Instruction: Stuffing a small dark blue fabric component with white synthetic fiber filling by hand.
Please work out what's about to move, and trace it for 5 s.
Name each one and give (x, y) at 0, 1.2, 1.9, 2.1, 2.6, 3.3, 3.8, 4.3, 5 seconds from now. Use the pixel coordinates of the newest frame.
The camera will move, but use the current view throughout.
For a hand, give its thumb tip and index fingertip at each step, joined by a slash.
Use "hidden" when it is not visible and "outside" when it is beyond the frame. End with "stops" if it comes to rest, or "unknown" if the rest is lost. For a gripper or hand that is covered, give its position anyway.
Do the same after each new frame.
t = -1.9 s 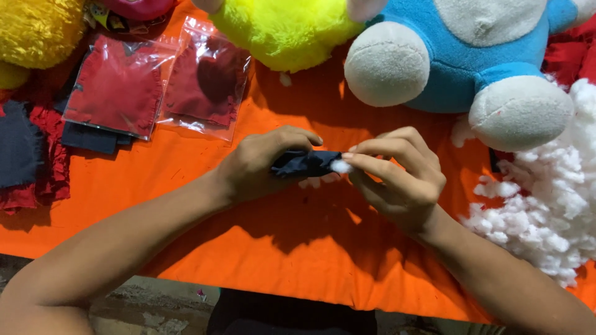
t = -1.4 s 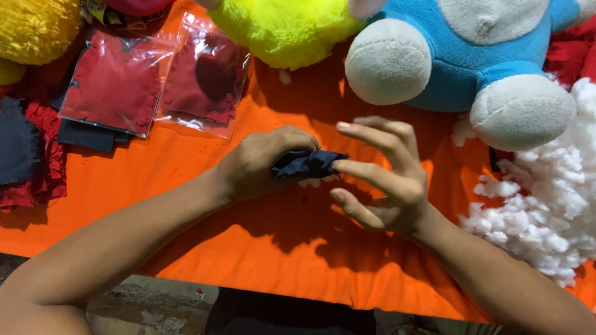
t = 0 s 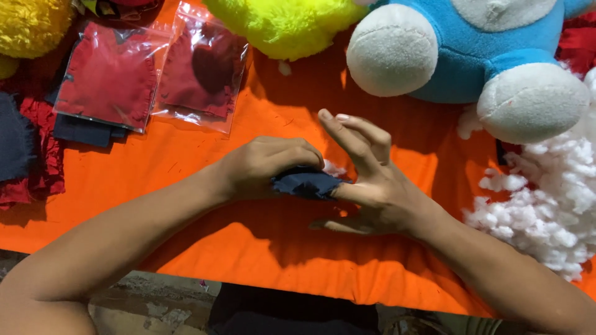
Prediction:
dark blue fabric pouch: (306, 184) (281, 134) (298, 165) (302, 179) (305, 174) (305, 180) (303, 164) stops
white fiber tuft: (332, 169) (307, 171) (359, 186) (355, 159) (330, 143) (353, 157) (345, 149) (335, 138) (325, 167)
left hand: (308, 173)/(318, 166) (301, 138)/(300, 112) (311, 166)/(321, 142) (316, 168)/(326, 151) (314, 158)/(317, 149) (316, 170)/(328, 158) (308, 153)/(322, 144) (319, 159)/(329, 143) (321, 168)/(325, 146)
right hand: (313, 226)/(326, 192) (315, 181)/(321, 167) (342, 164)/(348, 173) (340, 148)/(328, 137) (339, 140)/(336, 140) (346, 161)/(364, 175) (332, 141)/(319, 135) (345, 139)/(335, 135) (337, 167)/(332, 169)

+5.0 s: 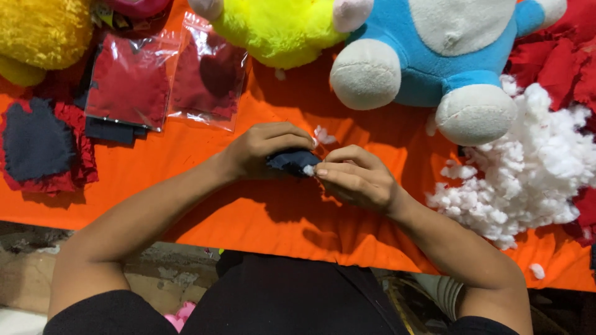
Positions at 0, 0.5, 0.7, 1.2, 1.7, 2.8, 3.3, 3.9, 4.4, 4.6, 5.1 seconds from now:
dark blue fabric pouch: (293, 162) (292, 162) (292, 159) (292, 164) (299, 165) (297, 163) (279, 118) (295, 159) stops
white fiber tuft: (324, 137) (324, 137) (324, 137) (324, 137) (324, 137) (324, 137) (324, 137) (318, 144) (323, 153) (320, 155) hidden
left hand: (308, 166)/(311, 148) (304, 171)/(311, 149) (306, 166)/(311, 147) (304, 162)/(313, 152) (305, 165)/(311, 151) (311, 181)/(315, 155) (286, 131)/(275, 116) (303, 167)/(313, 151) (303, 164)/(312, 150) (304, 164)/(312, 152) (304, 159)/(312, 147)
right hand: (319, 169)/(315, 171) (313, 187)/(313, 169) (319, 171)/(309, 161) (310, 168)/(318, 167) (323, 165)/(328, 174) (320, 171)/(324, 176) (317, 148)/(323, 117) (325, 154)/(317, 147) (329, 162)/(322, 160) (322, 156)/(320, 155) (319, 161)/(315, 155)

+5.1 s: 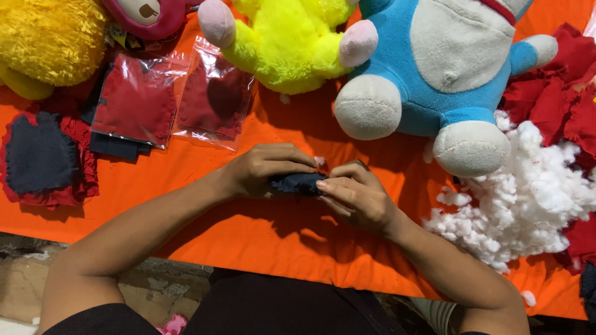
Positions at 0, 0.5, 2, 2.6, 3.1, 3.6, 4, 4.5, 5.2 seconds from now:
dark blue fabric pouch: (298, 183) (297, 185) (285, 167) (292, 185) (296, 192) (297, 194) (291, 194) (297, 195) (290, 166)
white fiber tuft: hidden hidden (354, 183) (324, 195) (309, 205) hidden hidden hidden hidden
left hand: (306, 185)/(315, 173) (307, 188)/(314, 175) (299, 177)/(298, 157) (302, 192)/(311, 176) (303, 195)/(313, 180) (302, 193)/(312, 181) (302, 197)/(312, 186) (300, 196)/(309, 185) (296, 164)/(305, 150)
right hand: (321, 187)/(317, 182) (316, 200)/(321, 176) (360, 198)/(364, 180) (328, 195)/(327, 191) (317, 200)/(312, 199) (309, 201)/(315, 204) (313, 196)/(305, 196) (317, 194)/(322, 203) (337, 174)/(332, 159)

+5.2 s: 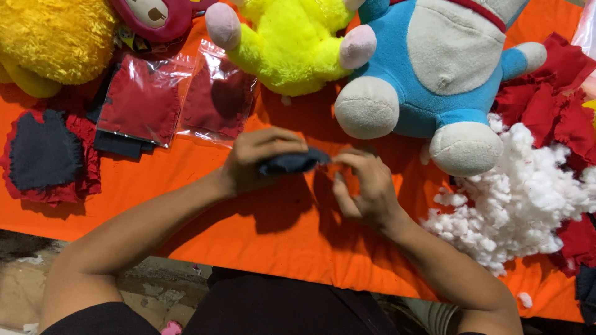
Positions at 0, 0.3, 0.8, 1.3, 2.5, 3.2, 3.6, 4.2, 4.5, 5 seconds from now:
dark blue fabric pouch: (292, 163) (288, 149) (299, 180) (295, 185) (294, 139) (296, 133) (302, 167) (308, 186) (303, 177) (300, 182)
tiny white fiber scrap: (286, 100) (286, 100) (286, 100) (286, 100) (286, 100) (307, 126) (319, 142) (331, 171) (329, 177) hidden
left hand: (299, 161)/(307, 148) (297, 152)/(299, 135) (307, 181)/(313, 164) (298, 194)/(307, 167) (302, 149)/(282, 132) (302, 145)/(281, 121) (311, 177)/(318, 146) (306, 189)/(327, 169) (299, 179)/(320, 164) (304, 189)/(313, 166)
right hand: (338, 173)/(333, 158) (331, 153)/(324, 156) (321, 189)/(325, 164) (319, 196)/(313, 179) (325, 187)/(321, 183) (326, 184)/(319, 183) (348, 161)/(351, 174) (333, 171)/(343, 167) (332, 179)/(345, 174) (324, 200)/(333, 166)

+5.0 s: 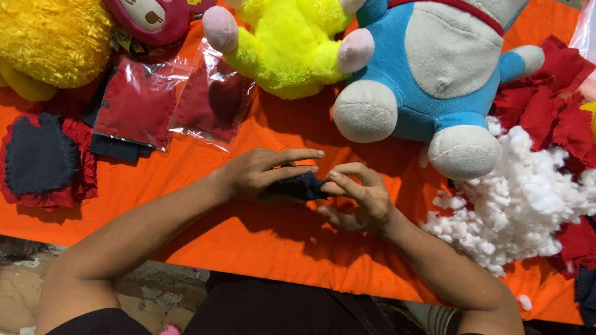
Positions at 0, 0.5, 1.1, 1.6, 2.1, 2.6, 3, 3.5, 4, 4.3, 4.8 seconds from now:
left hand: (303, 193)/(311, 170) (303, 202)/(309, 183) (299, 199)/(302, 183) (299, 195)/(304, 178) (302, 195)/(306, 176) (303, 202)/(303, 186) (302, 203)/(301, 188) (305, 202)/(303, 192) (303, 192)/(296, 189) (304, 189)/(294, 188) (306, 184)/(295, 182)
right hand: (322, 204)/(331, 171) (318, 197)/(318, 180) (314, 203)/(315, 183) (317, 199)/(311, 178) (313, 200)/(316, 172) (309, 215)/(310, 179) (307, 220)/(318, 184) (308, 208)/(306, 174) (308, 204)/(310, 171) (308, 207)/(311, 176) (306, 205)/(308, 178)

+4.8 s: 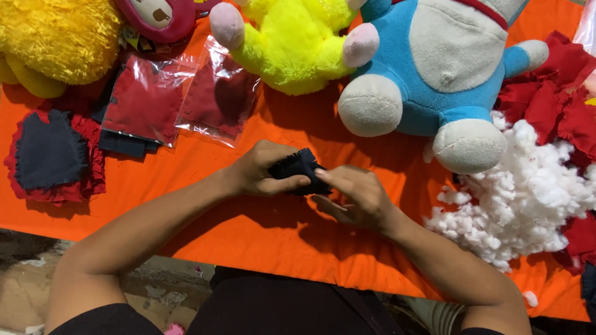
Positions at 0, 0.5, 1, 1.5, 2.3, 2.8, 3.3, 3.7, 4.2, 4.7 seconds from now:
dark blue fabric pouch: (301, 171) (302, 169) (303, 168) (303, 170) (303, 185) (321, 172) (321, 171) (316, 164) (312, 156) (315, 166)
larger white fiber clump: hidden hidden hidden hidden (384, 159) (332, 148) (325, 143) (316, 146) (319, 137) (315, 127)
left hand: (312, 177)/(301, 176) (311, 172)/(299, 175) (311, 171)/(303, 171) (312, 173)/(299, 176) (316, 190)/(308, 184) (335, 177)/(322, 167) (339, 172)/(329, 165) (327, 163)/(323, 160) (330, 171)/(320, 153) (310, 141)/(315, 137)
right hand: (312, 199)/(314, 172) (362, 187)/(365, 216) (341, 160)/(342, 161) (390, 165)/(397, 141) (366, 189)/(377, 172) (352, 156)/(346, 150) (345, 150)/(340, 145) (335, 151)/(336, 147) (365, 149)/(352, 153) (341, 167)/(339, 169)

